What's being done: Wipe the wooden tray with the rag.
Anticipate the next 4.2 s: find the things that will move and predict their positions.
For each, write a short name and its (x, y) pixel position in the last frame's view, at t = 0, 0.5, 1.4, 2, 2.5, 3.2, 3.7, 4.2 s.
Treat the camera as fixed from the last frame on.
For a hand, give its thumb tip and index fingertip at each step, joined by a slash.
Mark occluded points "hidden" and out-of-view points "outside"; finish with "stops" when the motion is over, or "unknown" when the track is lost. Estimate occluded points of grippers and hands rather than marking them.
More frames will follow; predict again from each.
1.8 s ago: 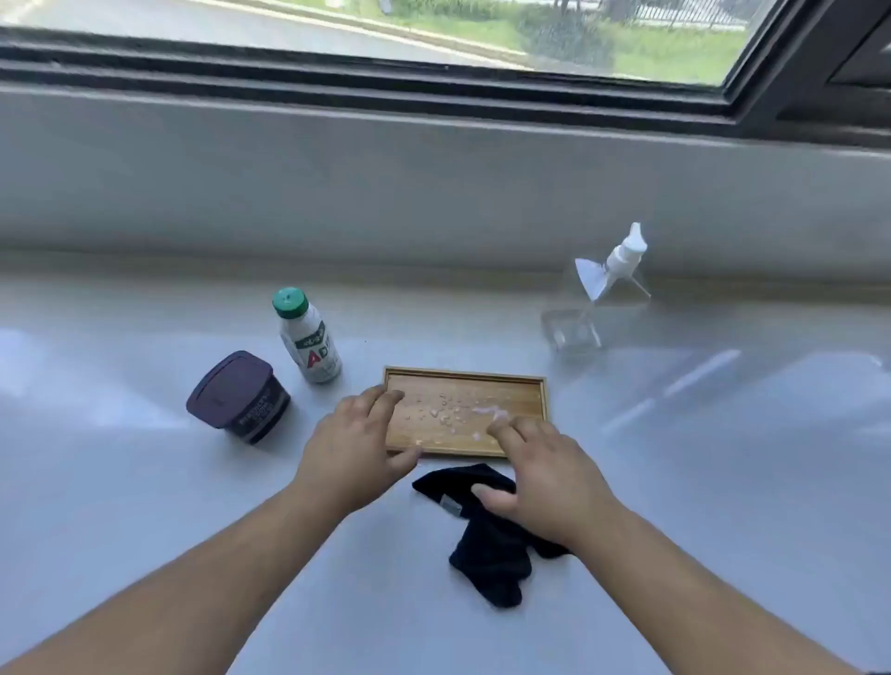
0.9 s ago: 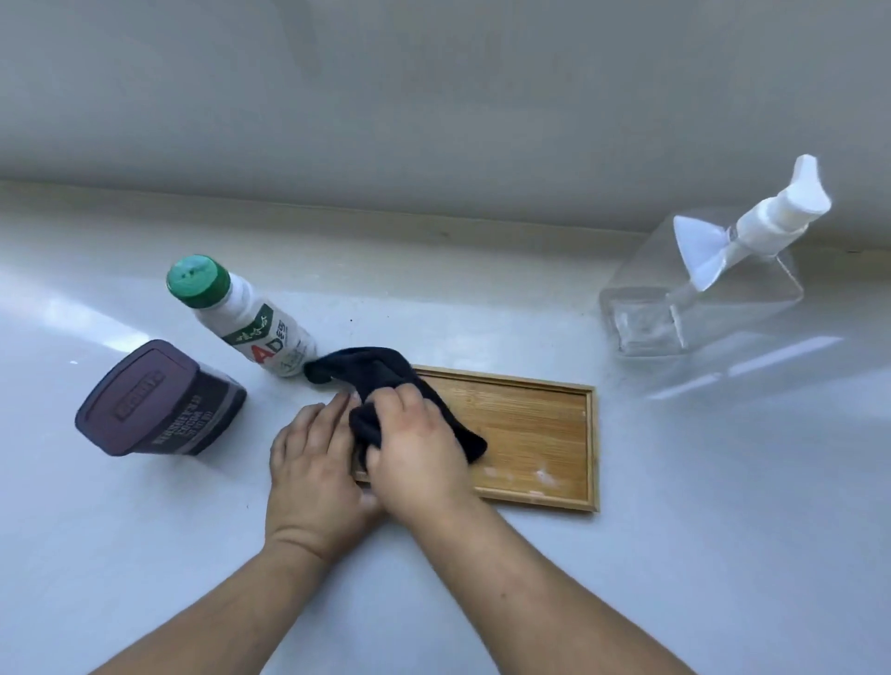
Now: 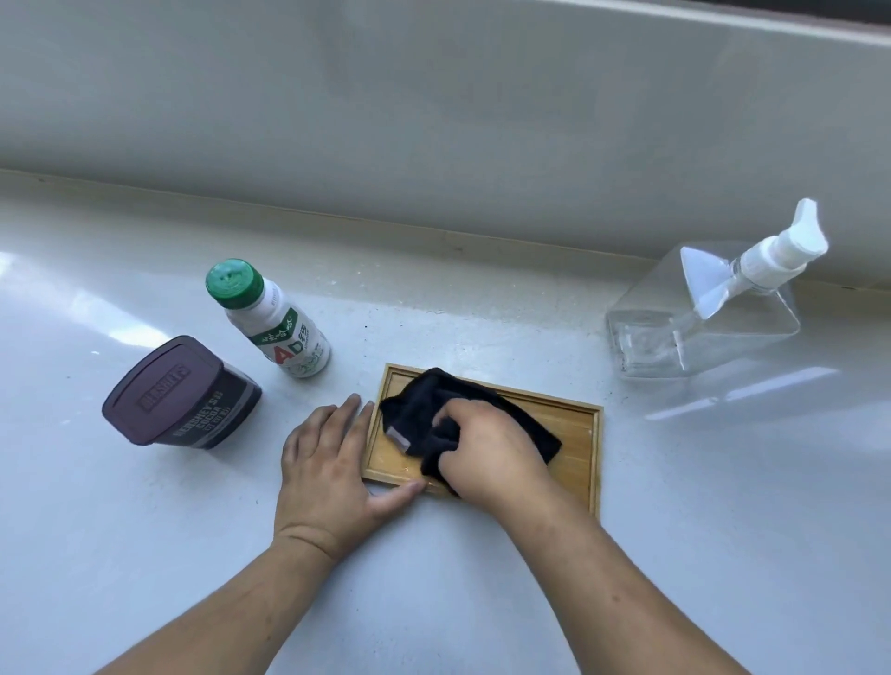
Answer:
dark rag: (452, 411) (502, 453) (480, 458) (439, 437) (427, 408) (407, 397) (490, 469) (440, 561)
left hand: (412, 484)/(364, 417) (418, 482)/(378, 412) (420, 488)/(381, 419) (419, 488)/(372, 409) (398, 470)/(363, 406) (383, 468)/(354, 411) (419, 480)/(363, 409) (387, 451)/(370, 399)
right hand: (451, 453)/(432, 425) (565, 511)/(545, 494) (525, 506)/(523, 483) (462, 492)/(444, 464) (410, 460)/(399, 433) (353, 444)/(374, 410) (498, 526)/(497, 507) (586, 435)/(597, 428)

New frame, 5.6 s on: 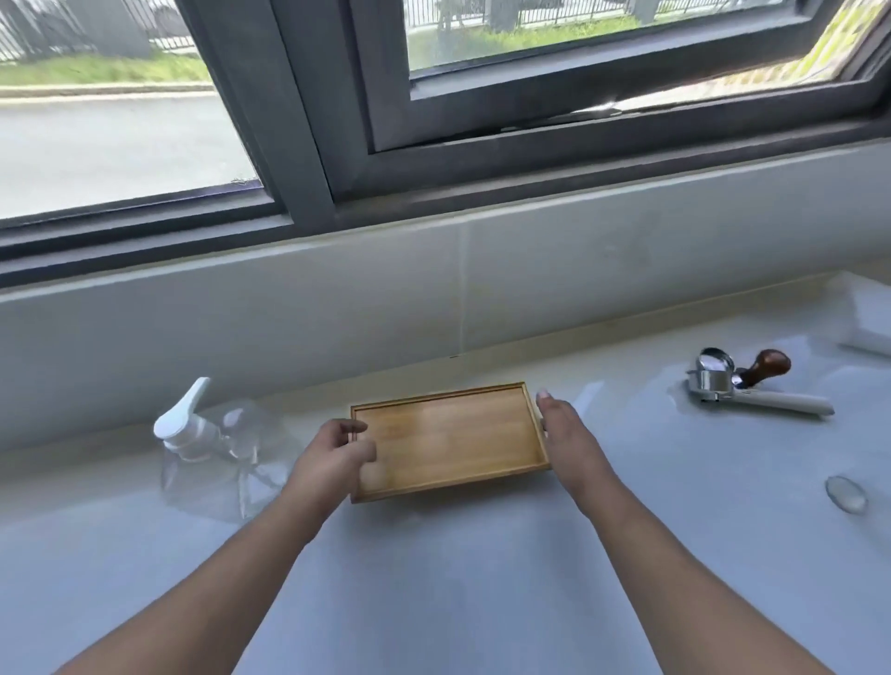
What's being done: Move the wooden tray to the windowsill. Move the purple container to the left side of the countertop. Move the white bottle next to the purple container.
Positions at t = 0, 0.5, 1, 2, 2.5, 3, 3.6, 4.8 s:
wooden tray: (448, 440) (438, 396) (441, 384) stops
left hand: (368, 457)/(368, 433) (385, 409)/(365, 391) outside/(87, 671) outside outside unknown
right hand: (544, 392)/(530, 400) (509, 370)/(518, 357) (261, 624)/(297, 559) outside outside unknown

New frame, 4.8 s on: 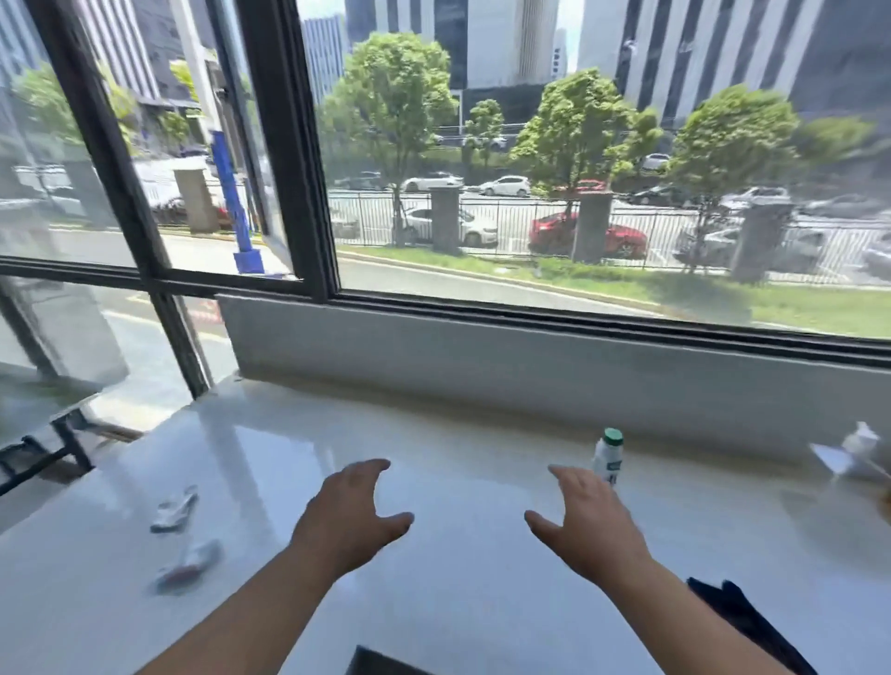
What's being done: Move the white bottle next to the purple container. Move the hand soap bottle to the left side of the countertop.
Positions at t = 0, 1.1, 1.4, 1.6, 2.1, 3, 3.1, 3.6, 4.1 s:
white bottle with green cap: (607, 458) (603, 450) (537, 442) (454, 464) outside outside stops
left hand: (412, 510)/(387, 456) (616, 453)/(600, 440) (551, 444)/(532, 431) (471, 466)/(450, 453) outside outside outside (426, 537)/(400, 484) (760, 474)/(726, 437)
right hand: (529, 507)/(552, 461) (616, 479)/(612, 473) (550, 470)/(541, 465) (470, 495)/(460, 490) outside outside outside (520, 533)/(542, 486) (846, 499)/(868, 490)

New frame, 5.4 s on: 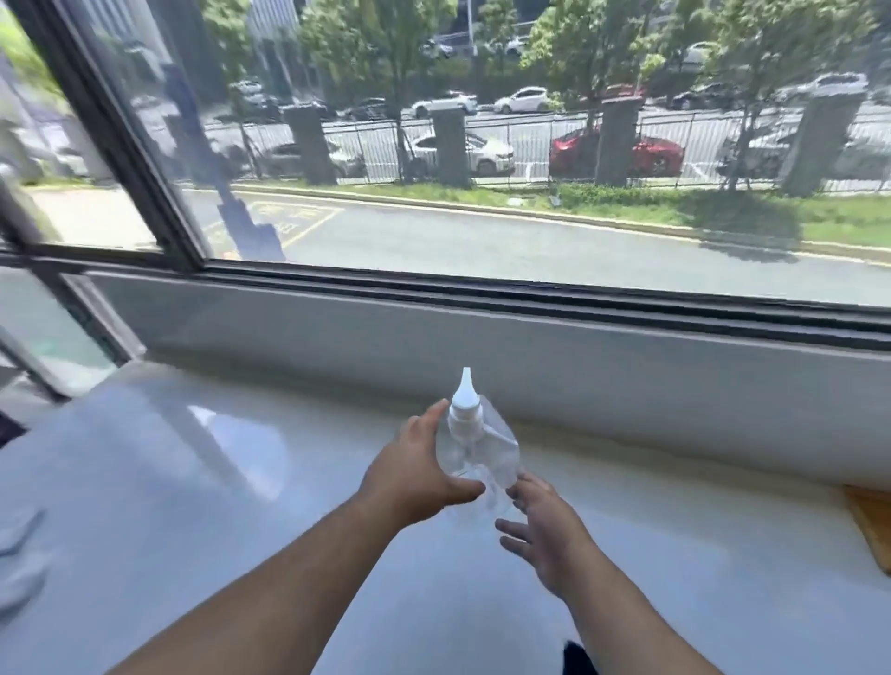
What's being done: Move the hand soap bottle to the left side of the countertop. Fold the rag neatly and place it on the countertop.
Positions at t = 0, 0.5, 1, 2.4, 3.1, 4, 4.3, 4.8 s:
dark rag: (576, 660) (576, 660) (576, 660) (576, 660) (576, 660) outside (657, 517) (640, 528)
clear soap pump bottle: (476, 448) outside hidden hidden hidden hidden hidden hidden
left hand: (483, 488)/(462, 402) outside unknown
right hand: (512, 489)/(508, 473) outside unknown

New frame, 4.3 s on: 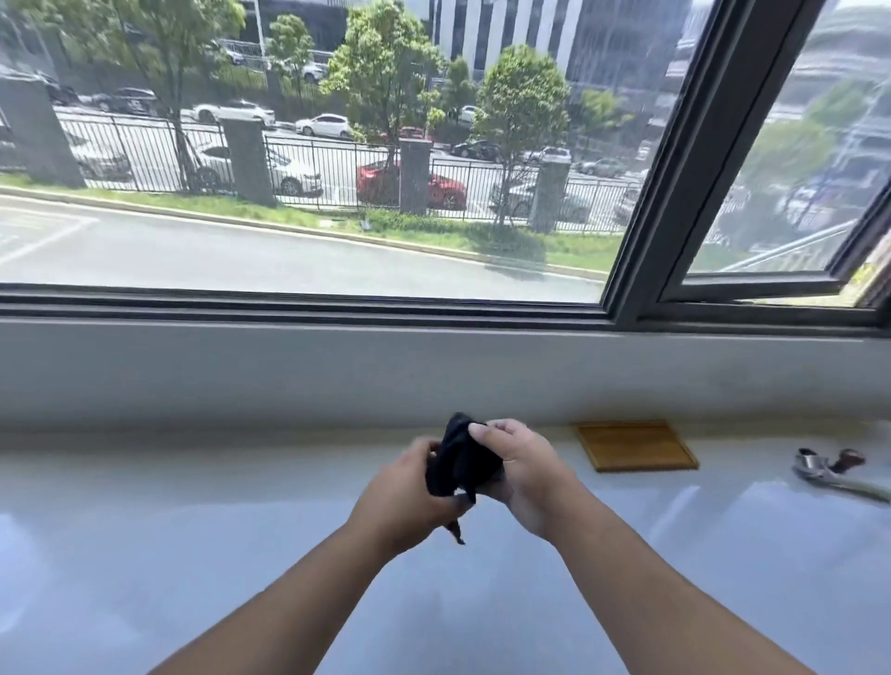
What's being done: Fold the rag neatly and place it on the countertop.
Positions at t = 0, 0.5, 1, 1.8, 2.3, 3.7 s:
dark rag: (461, 463) (463, 471) (462, 444) (472, 465) (485, 454) (486, 436)
left hand: (466, 503)/(455, 461) (458, 394)/(481, 426) (460, 384)/(471, 402) (408, 423)/(411, 425) (394, 433)/(409, 422) (460, 445)/(470, 425)
right hand: (471, 431)/(471, 436) (501, 467)/(501, 502) (517, 425)/(496, 418) (534, 428)/(535, 388) (547, 402)/(540, 386) (501, 405)/(481, 393)

